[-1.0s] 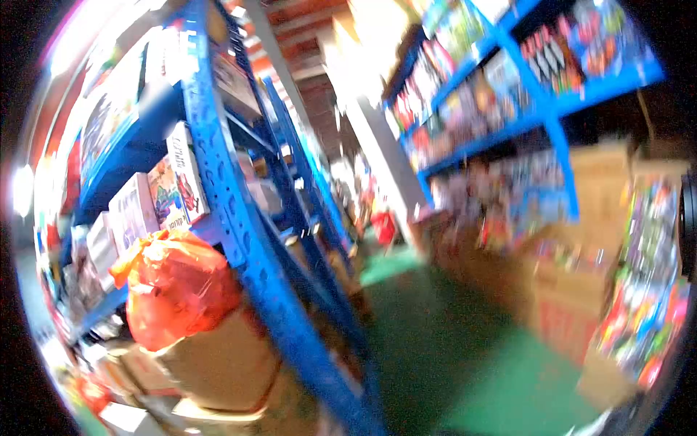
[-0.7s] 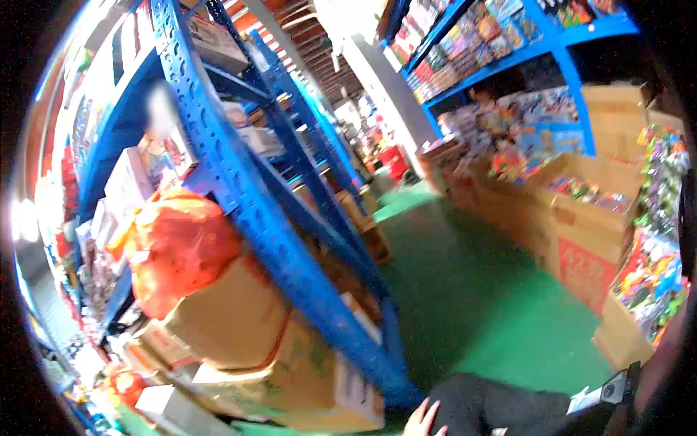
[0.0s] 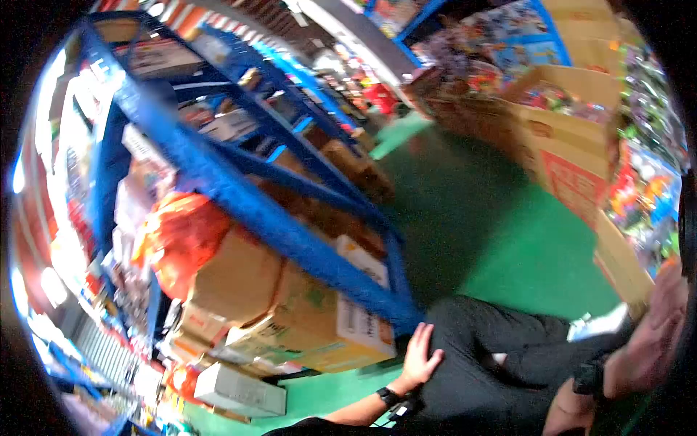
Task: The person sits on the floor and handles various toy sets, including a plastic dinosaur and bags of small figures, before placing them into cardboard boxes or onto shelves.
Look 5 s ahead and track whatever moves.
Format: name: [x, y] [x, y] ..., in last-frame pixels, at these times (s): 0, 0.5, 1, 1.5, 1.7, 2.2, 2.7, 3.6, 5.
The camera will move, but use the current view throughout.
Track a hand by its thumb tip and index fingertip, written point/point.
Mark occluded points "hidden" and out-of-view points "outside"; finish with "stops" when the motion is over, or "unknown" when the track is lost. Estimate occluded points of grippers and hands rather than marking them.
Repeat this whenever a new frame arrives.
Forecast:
left hand: [445, 348]/[432, 323] [446, 348]/[433, 319] [474, 311]/[466, 296] [472, 307]/[465, 295] [470, 312]/[458, 296] unknown

